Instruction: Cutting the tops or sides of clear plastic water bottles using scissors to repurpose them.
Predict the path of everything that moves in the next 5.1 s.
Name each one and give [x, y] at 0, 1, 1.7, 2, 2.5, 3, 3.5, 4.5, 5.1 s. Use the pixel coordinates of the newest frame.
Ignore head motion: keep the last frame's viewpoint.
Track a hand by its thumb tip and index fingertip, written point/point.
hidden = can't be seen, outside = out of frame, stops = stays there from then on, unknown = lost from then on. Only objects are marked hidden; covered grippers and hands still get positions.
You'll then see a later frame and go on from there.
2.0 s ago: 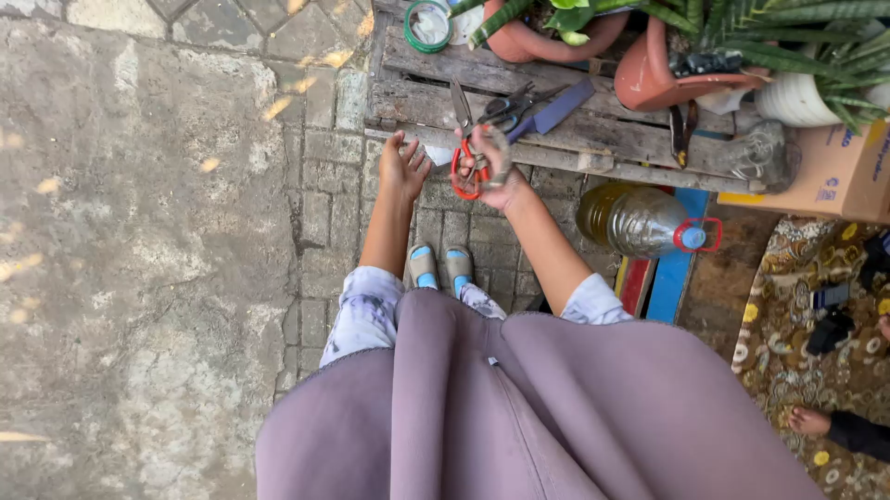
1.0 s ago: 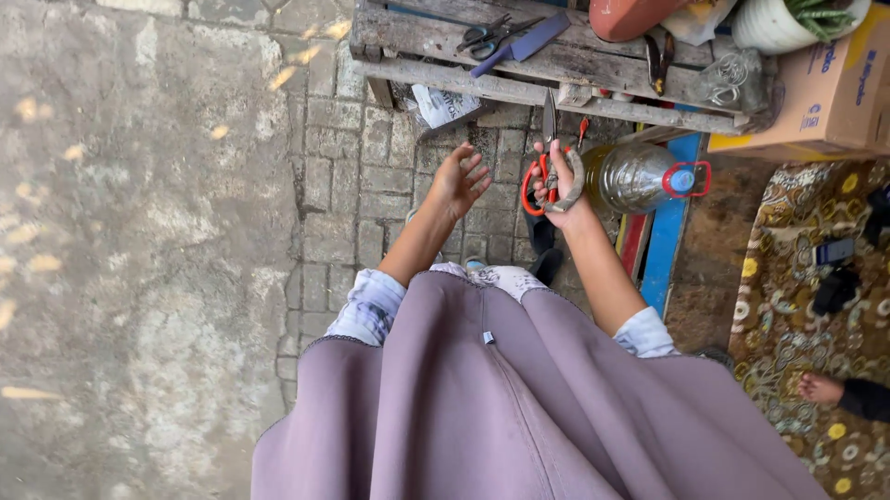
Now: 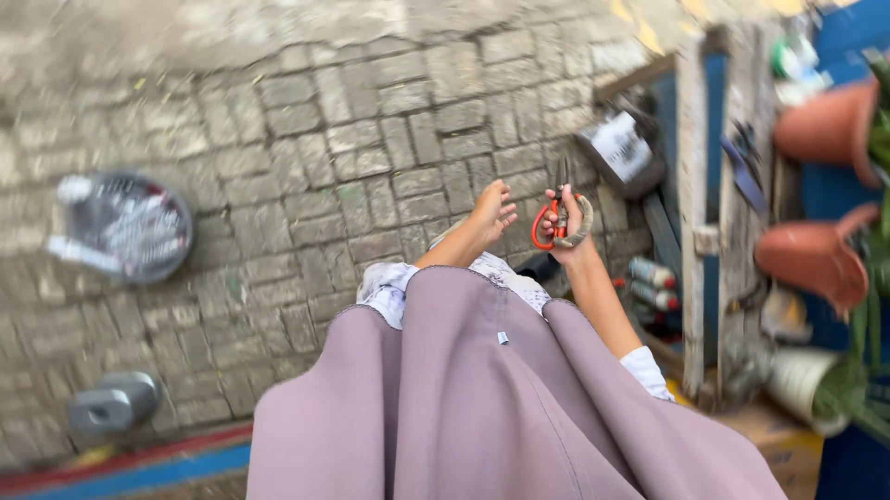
red-handled scissors: [562, 206] [258, 247] outside [22, 294] [19, 263] outside outside [81, 264] [100, 270]
left hand: [508, 187]/[501, 179] [239, 345]/[242, 331] [97, 351]/[111, 338] outside outside outside outside [20, 301]/[14, 290] [79, 252]/[65, 223]
right hand: [569, 185]/[550, 194] [271, 215]/[275, 218] [22, 268]/[40, 248] [46, 273]/[74, 252] [54, 230]/[74, 228] outside [21, 211]/[34, 223] [114, 261]/[106, 254] [127, 263]/[121, 257]

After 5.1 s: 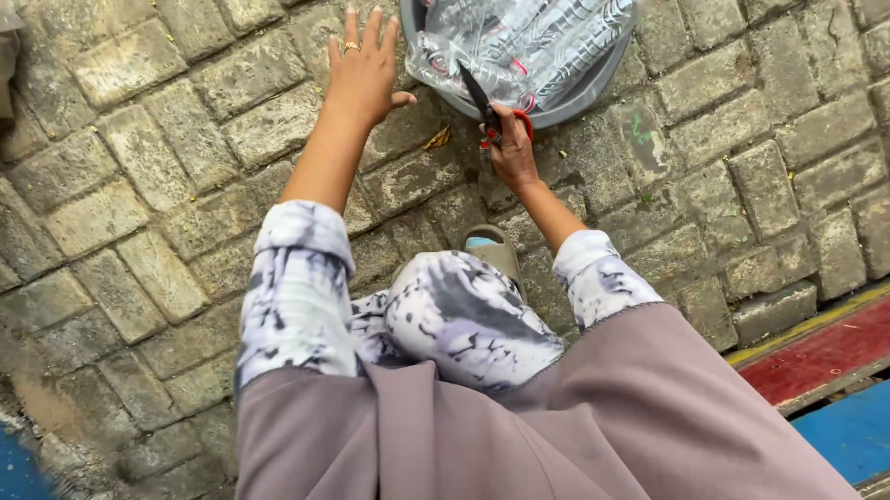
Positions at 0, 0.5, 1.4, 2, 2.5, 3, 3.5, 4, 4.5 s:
red-handled scissors: [494, 121] [600, 94] [596, 166] [612, 132] [616, 107] [541, 182] [526, 224] [530, 214] [530, 214]
gray plastic basin: [519, 25] [518, 21] [506, 102] stops
clear plastic bottle: [459, 69] [488, 81] [470, 144] [494, 136] [484, 120] [338, 97] [347, 97] [341, 96] [336, 98]
left hand: [414, 105]/[390, 19] [465, 94]/[442, 36] [455, 167]/[439, 114] [480, 180]/[454, 122] [458, 160]/[415, 102] [318, 99]/[281, 90] [317, 99]/[267, 88] [297, 112]/[267, 111] [294, 122]/[267, 121]
right hand: [483, 131]/[491, 105] [592, 84]/[613, 85] [578, 155]/[604, 154] [595, 116]/[603, 101] [594, 93]/[614, 66] [535, 191]/[539, 172] [528, 235]/[527, 209] unknown

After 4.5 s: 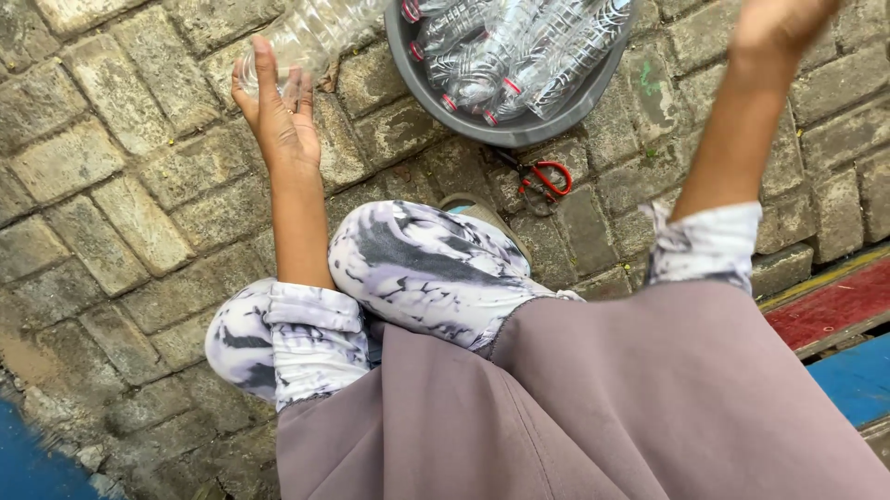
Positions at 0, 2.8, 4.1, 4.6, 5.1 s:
clear plastic bottle: [317, 33] [404, 41] [330, 38] [358, 41] [343, 45]
left hand: [268, 56]/[238, 60] [367, 21]/[298, 5] [299, 27]/[241, 44] [309, 24]/[261, 41] [296, 30]/[256, 53]
right hand: [885, 20]/outside [684, 64]/[709, 46] unknown

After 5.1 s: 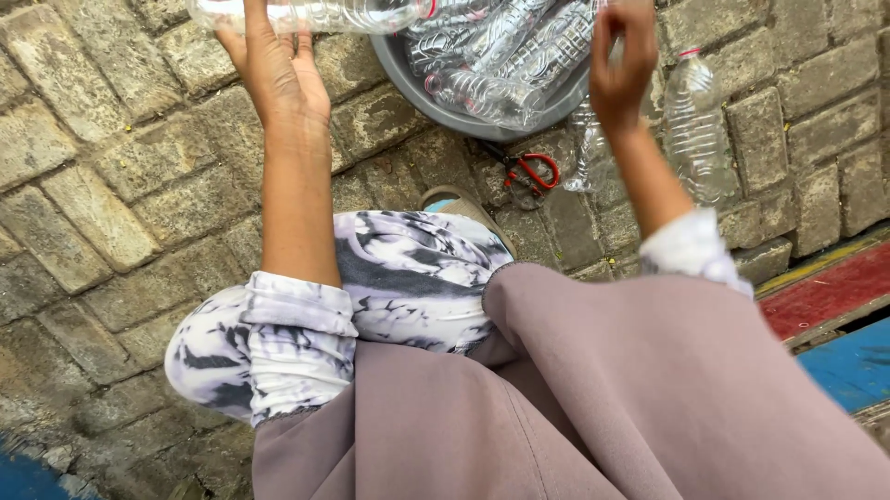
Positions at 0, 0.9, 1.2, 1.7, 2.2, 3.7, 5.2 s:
clear plastic bottle: [313, 11] [323, 12] [326, 9] outside outside [355, 23] [349, 23]
red bottle cap: hidden hidden hidden hidden hidden outside [491, 1]
left hand: outside/[218, 18] [254, 26]/[251, 10] [245, 29]/[255, 19] [209, 4]/[210, 8] outside [261, 23]/[284, 30] [262, 32]/outside

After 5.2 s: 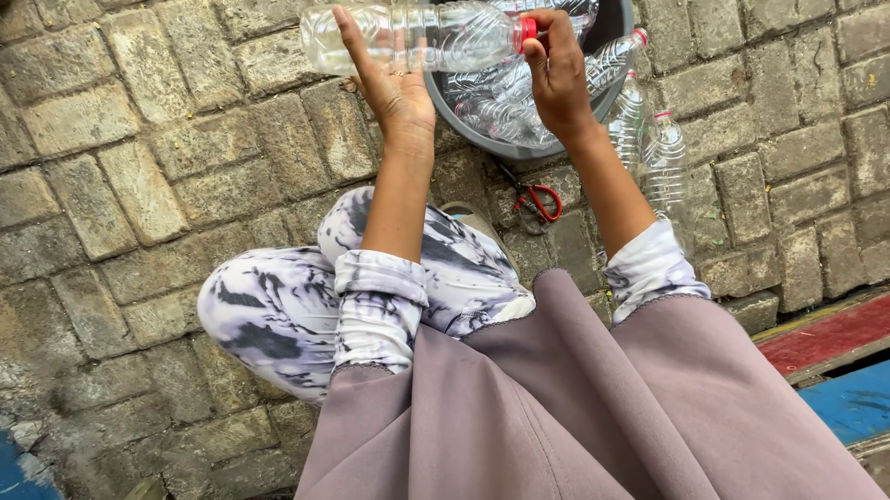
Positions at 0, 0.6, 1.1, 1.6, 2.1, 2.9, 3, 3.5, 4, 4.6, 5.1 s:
red-handled scissors: [524, 193] [524, 193] [524, 193] [526, 195] [526, 193] [495, 153] [490, 139] [502, 95] [539, 11] [563, 51] [500, 149]
clear plastic bottle: [414, 39] [407, 37] [419, 33] [411, 17] [376, 27] [293, 69] [305, 67] [345, 50] [400, 21] [422, 35] [420, 29]
red bottle cap: [528, 33] [518, 48] [517, 69] [523, 0] hidden hidden hidden [435, 24] [507, 1] [517, 6] outside
left hand: [350, 32]/[344, 19] [349, 31]/outside [386, 27]/outside [365, 35]/[354, 11] [327, 23]/[347, 33] [279, 70]/[292, 68] [287, 73]/[299, 66] [302, 68]/[299, 51] [340, 48]/[339, 15] [402, 58]/[375, 55] [404, 48]/[395, 36]
right hand: [526, 43]/[523, 24] [534, 39]/[526, 66] [520, 40]/[530, 85] [531, 191]/[533, 198] [535, 218]/[538, 193] [486, 172]/[501, 140] [481, 153]/[494, 124] [496, 113]/[511, 83] [517, 10]/outside [538, 43]/[554, 17] [483, 142]/[484, 137]

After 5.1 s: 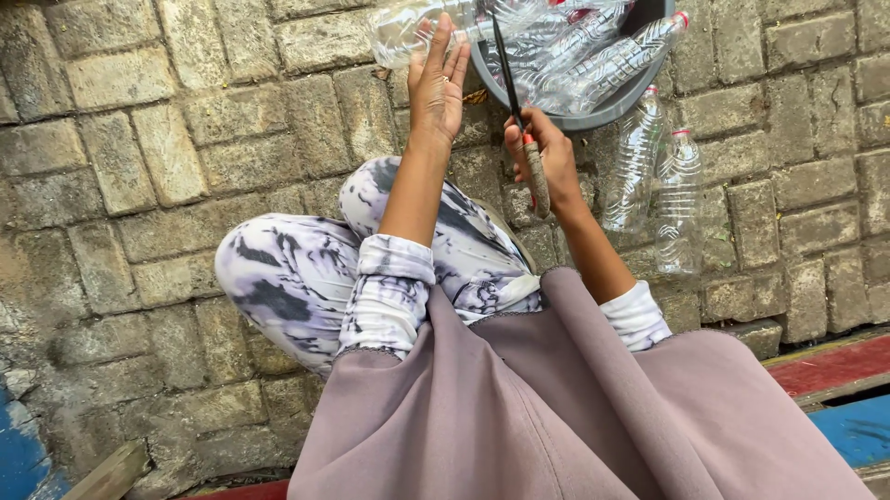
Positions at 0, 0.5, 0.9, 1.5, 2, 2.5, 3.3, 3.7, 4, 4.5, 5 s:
red-handled scissors: [524, 135] [518, 136] [517, 138] [519, 130] [524, 130] [520, 125] [487, 116] [460, 109] [445, 118] [438, 121] [435, 119]
clear plastic bottle: [459, 22] [461, 24] [455, 22] [441, 22] [441, 20] [440, 23] [411, 30] [408, 64] [406, 82] [421, 128] [419, 129]
red bottle cap: [556, 3] [557, 5] [556, 4] hidden hidden hidden hidden hidden [474, 59] [464, 101] hidden
left hand: [444, 36]/[434, 29] [449, 42]/[425, 15] [439, 37]/[420, 16] [439, 39]/[436, 16] [452, 40]/[435, 6] [446, 40]/[433, 10] [394, 27]/[346, 5] [379, 31]/[357, 19] [396, 80]/[386, 83] [408, 126]/[398, 148] [408, 134]/[413, 160]
right hand: [511, 124]/[510, 124] [503, 129]/[501, 141] [502, 133]/[501, 146] [523, 118]/[504, 145] [534, 113]/[509, 145] [528, 114]/[507, 142] [492, 105]/[479, 131] [460, 92]/[459, 126] [437, 105]/[450, 139] [427, 116]/[452, 149] [424, 116]/[452, 146]

